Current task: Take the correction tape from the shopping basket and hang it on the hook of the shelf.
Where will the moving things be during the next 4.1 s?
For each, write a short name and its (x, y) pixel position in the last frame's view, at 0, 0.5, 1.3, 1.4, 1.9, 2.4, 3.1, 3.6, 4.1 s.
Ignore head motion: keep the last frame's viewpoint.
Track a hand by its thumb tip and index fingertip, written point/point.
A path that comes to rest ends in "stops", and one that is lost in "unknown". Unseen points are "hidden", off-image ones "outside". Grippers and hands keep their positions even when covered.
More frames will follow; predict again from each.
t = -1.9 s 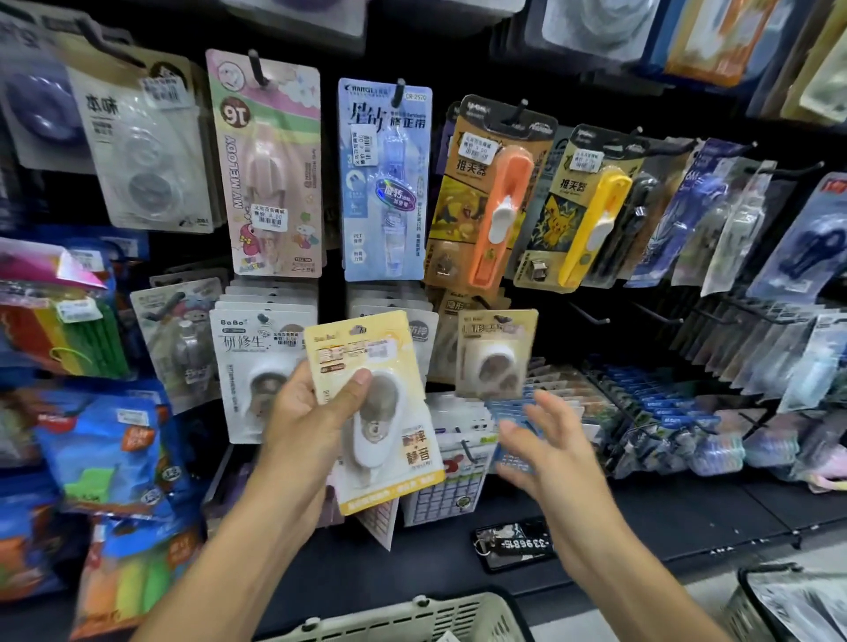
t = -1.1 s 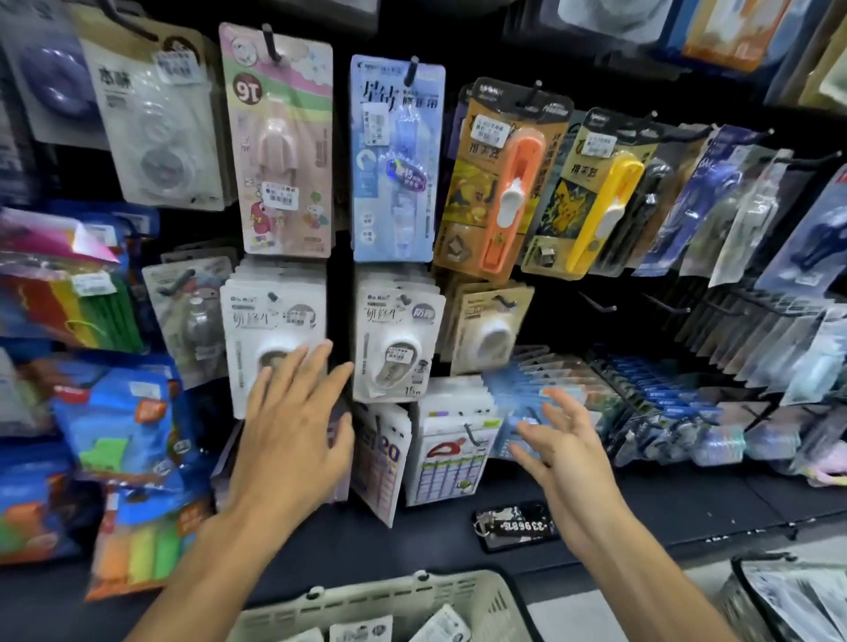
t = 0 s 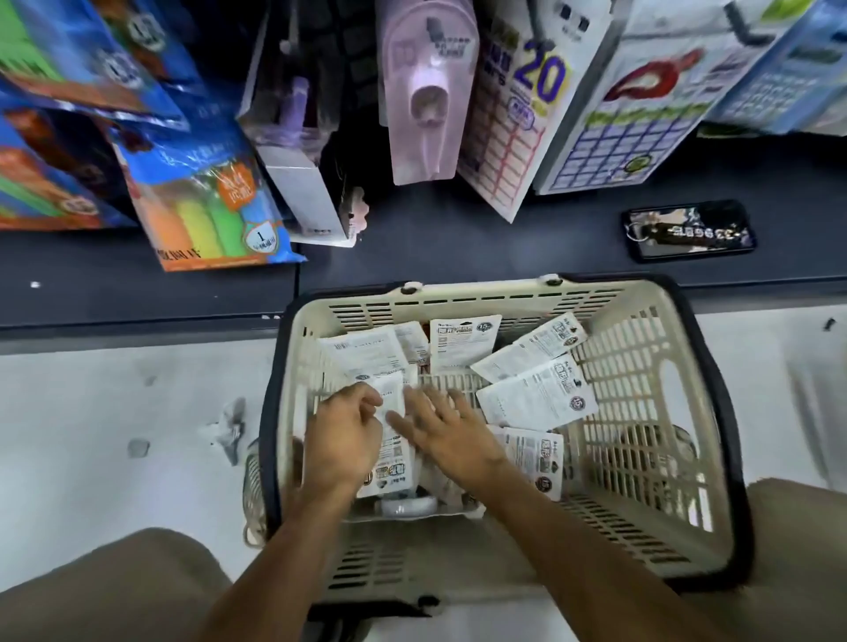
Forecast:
yellow correction tape pack: hidden hidden (469, 380) (452, 381) (610, 339) hidden hidden hidden hidden
yellow correction tape pack: hidden hidden (443, 468) (432, 478) (582, 496) hidden hidden hidden hidden
left hand: (360, 417)/(381, 400) (353, 379)/(382, 367) (443, 388)/(439, 378) (419, 369)/(420, 371) (561, 431)/(522, 311) unknown
right hand: (438, 448)/(391, 407) (391, 485)/(351, 459) (463, 322)/(441, 345) (443, 337)/(432, 345) (583, 305)/(552, 305) unknown

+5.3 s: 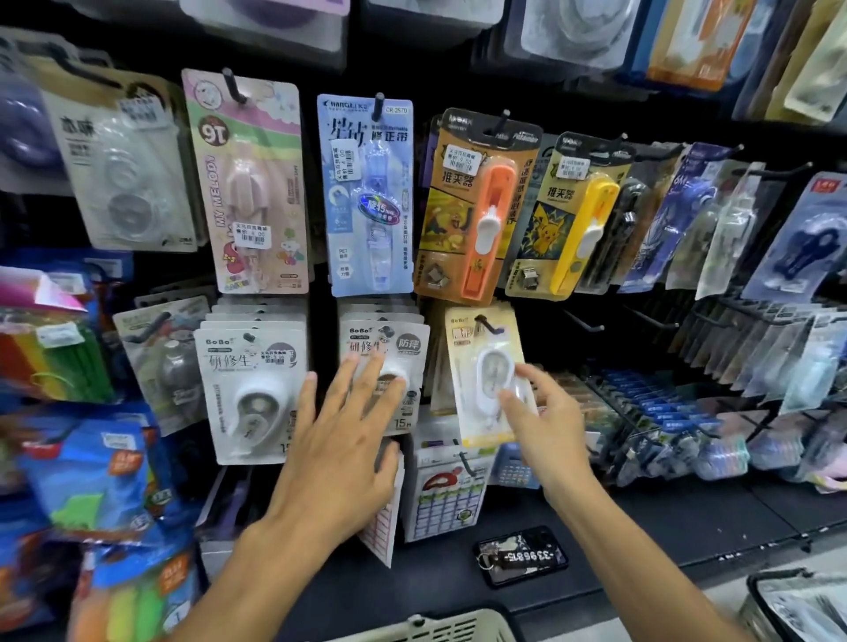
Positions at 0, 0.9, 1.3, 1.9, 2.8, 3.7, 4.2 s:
left hand: (395, 440)/(401, 371) outside outside outside outside outside outside
right hand: (502, 386)/(508, 359) outside outside outside outside outside outside

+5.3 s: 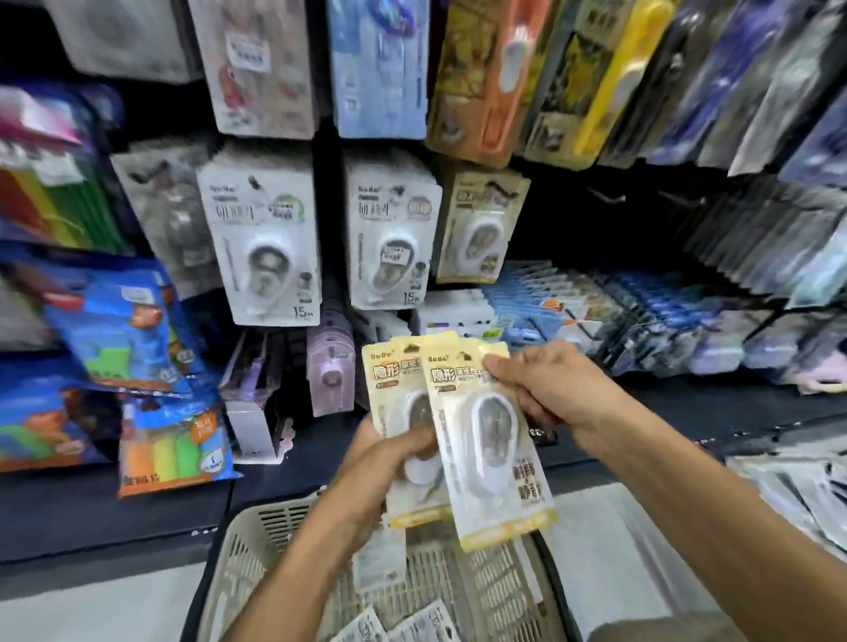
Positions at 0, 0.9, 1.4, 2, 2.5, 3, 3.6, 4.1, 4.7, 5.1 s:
yellow correction tape pack: (404, 430) (392, 286) (386, 287) (390, 283) (391, 280) (437, 268) (508, 258) (494, 237) stops
yellow correction tape pack: hidden hidden hidden (511, 250) (527, 260) (510, 221) hidden hidden hidden hidden
yellow correction tape pack: (487, 443) (524, 251) (508, 252) hidden hidden hidden hidden hidden hidden hidden
white 15m correction tape pack: hidden hidden hidden hidden hidden (378, 306) (383, 275) (433, 300) (402, 275) (397, 261)
left hand: (449, 441)/(438, 406) (432, 280)/(408, 246) (425, 284)/(403, 251) (406, 279)/(385, 247) (408, 274)/(386, 240) (417, 261)/(396, 236) (389, 261)/(377, 228) (400, 300)/(396, 286) (333, 299)/(318, 242) (332, 318)/(314, 251)
right hand: (482, 350)/(530, 390) (540, 275)/(534, 268) (536, 288)/(557, 261) (528, 284)/(520, 284) (554, 288)/(552, 282) (469, 283)/(462, 288) (523, 300)/(541, 298) (441, 312)/(443, 281) (422, 289)/(444, 259) (473, 295)/(467, 244)

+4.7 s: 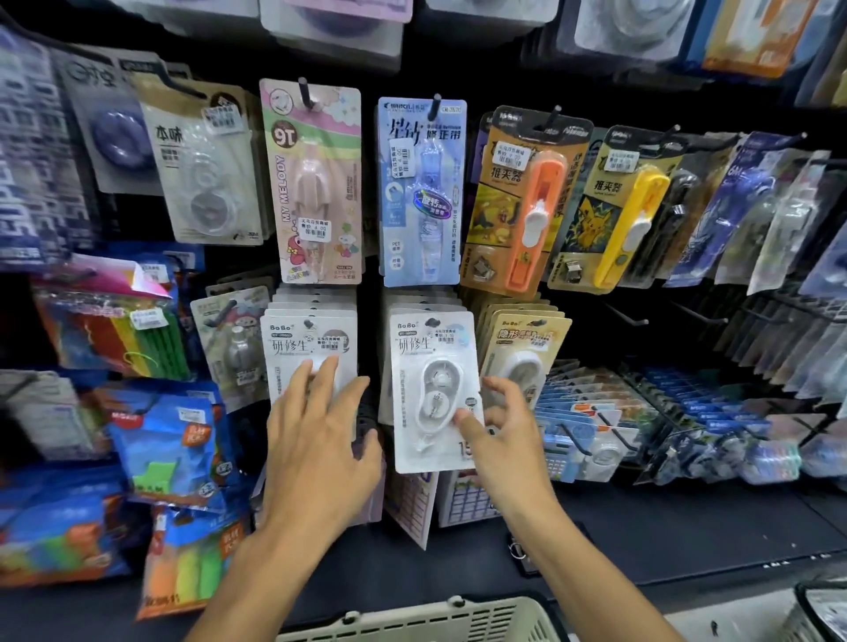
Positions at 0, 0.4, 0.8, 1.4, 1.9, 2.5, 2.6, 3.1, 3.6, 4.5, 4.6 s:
white 15m correction tape pack: (435, 390) (431, 372) stops
yellow correction tape pack: hidden hidden outside outside outside outside outside outside outside (523, 596) (562, 543)
yellow correction tape pack: hidden hidden outside outside outside outside outside outside outside (424, 560) (441, 524)
left hand: (372, 421)/(360, 365) (370, 438)/(356, 372) (366, 511)/(372, 478) outside outside outside outside outside outside (518, 620)/(498, 587) (548, 588)/(514, 545)
right hand: (456, 408)/(476, 377) (504, 407)/(496, 355) (483, 492)/(474, 461) outside outside outside outside outside outside (581, 551)/(565, 555) (608, 517)/(589, 522)

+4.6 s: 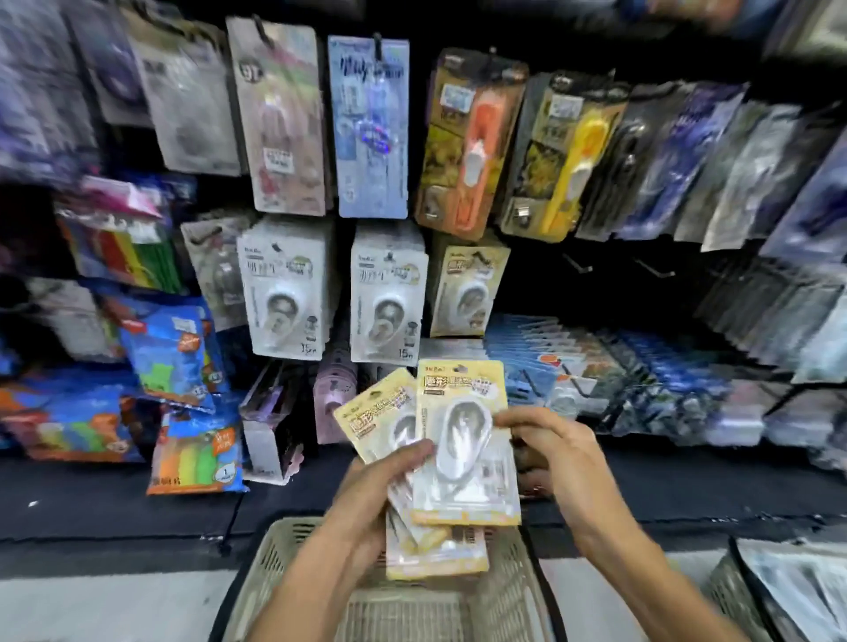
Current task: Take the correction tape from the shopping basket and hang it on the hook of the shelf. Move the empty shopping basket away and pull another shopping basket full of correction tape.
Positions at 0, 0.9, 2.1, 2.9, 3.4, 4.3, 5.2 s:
beige shopping basket: (390, 589) (390, 589) (390, 589) (390, 589) (390, 589) (390, 589) (414, 636)
yellow correction tape pack: (464, 441) (503, 323) hidden hidden hidden hidden hidden
yellow correction tape pack: (381, 430) (400, 312) (476, 308) hidden hidden hidden hidden
yellow correction tape pack: hidden hidden (406, 305) (392, 319) (424, 330) (473, 309) (473, 309)
yellow correction tape pack: (439, 553) (427, 347) (406, 376) (507, 323) (489, 289) hidden hidden
left hand: (443, 470)/(435, 447) (432, 305)/(423, 281) (422, 307)/(404, 283) (395, 299)/(390, 277) (430, 308)/(425, 281) (416, 346)/(407, 280) (379, 586)/(376, 523)
right hand: (509, 425)/(489, 425) (524, 334)/(522, 308) (500, 331)/(517, 313) (522, 337)/(518, 325) (464, 352)/(492, 316) (464, 351)/(465, 295) (528, 599)/(547, 589)

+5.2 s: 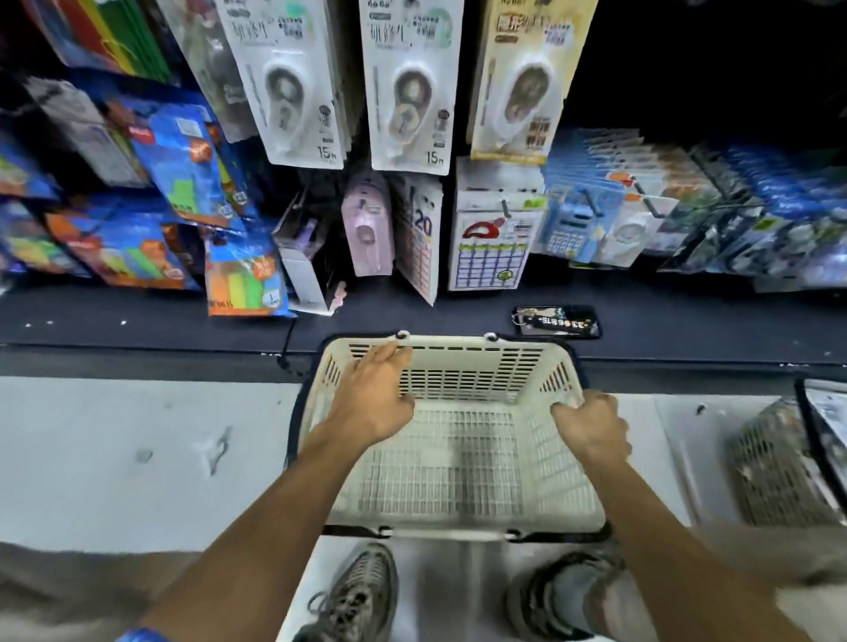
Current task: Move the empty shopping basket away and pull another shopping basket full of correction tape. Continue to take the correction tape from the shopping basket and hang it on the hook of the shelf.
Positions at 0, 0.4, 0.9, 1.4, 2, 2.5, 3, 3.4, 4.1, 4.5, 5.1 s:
beige shopping basket: (450, 437) (211, 404) (211, 404) (211, 404) (211, 404) (211, 404) (211, 404) (211, 404) (211, 404) (211, 404) hidden
beige shopping basket of white correction tapes: (791, 457) (791, 457) (791, 457) outside (775, 473) (638, 451) stops
white correction tape pack: hidden hidden hidden outside outside (565, 410) (561, 410) (579, 398) (707, 70) (680, 67) outside
white correction tape pack: hidden hidden hidden outside outside (522, 387) (518, 378) (521, 378) (544, 94) (557, 83) (648, 125)
left hand: (413, 388)/(409, 338) (426, 381)/(425, 333) (636, 413)/(642, 353) (687, 421)/(696, 382) (614, 413)/(605, 383) (530, 420)/(512, 389) (554, 379)/(508, 380) (556, 375)/(540, 362) (620, 64)/(593, 34) (638, 46)/(636, 16) (631, 82)/(591, 29)
right hand: (558, 411)/(579, 406) (468, 422)/(481, 402) (744, 477)/(747, 460) (834, 499)/(835, 489) (612, 488)/(598, 465) (627, 436)/(606, 425) (590, 410)/(594, 387) (572, 402)/(599, 345) (742, 29)/(722, 35) (684, 89)/(719, 52) (743, 54)/(775, 14)

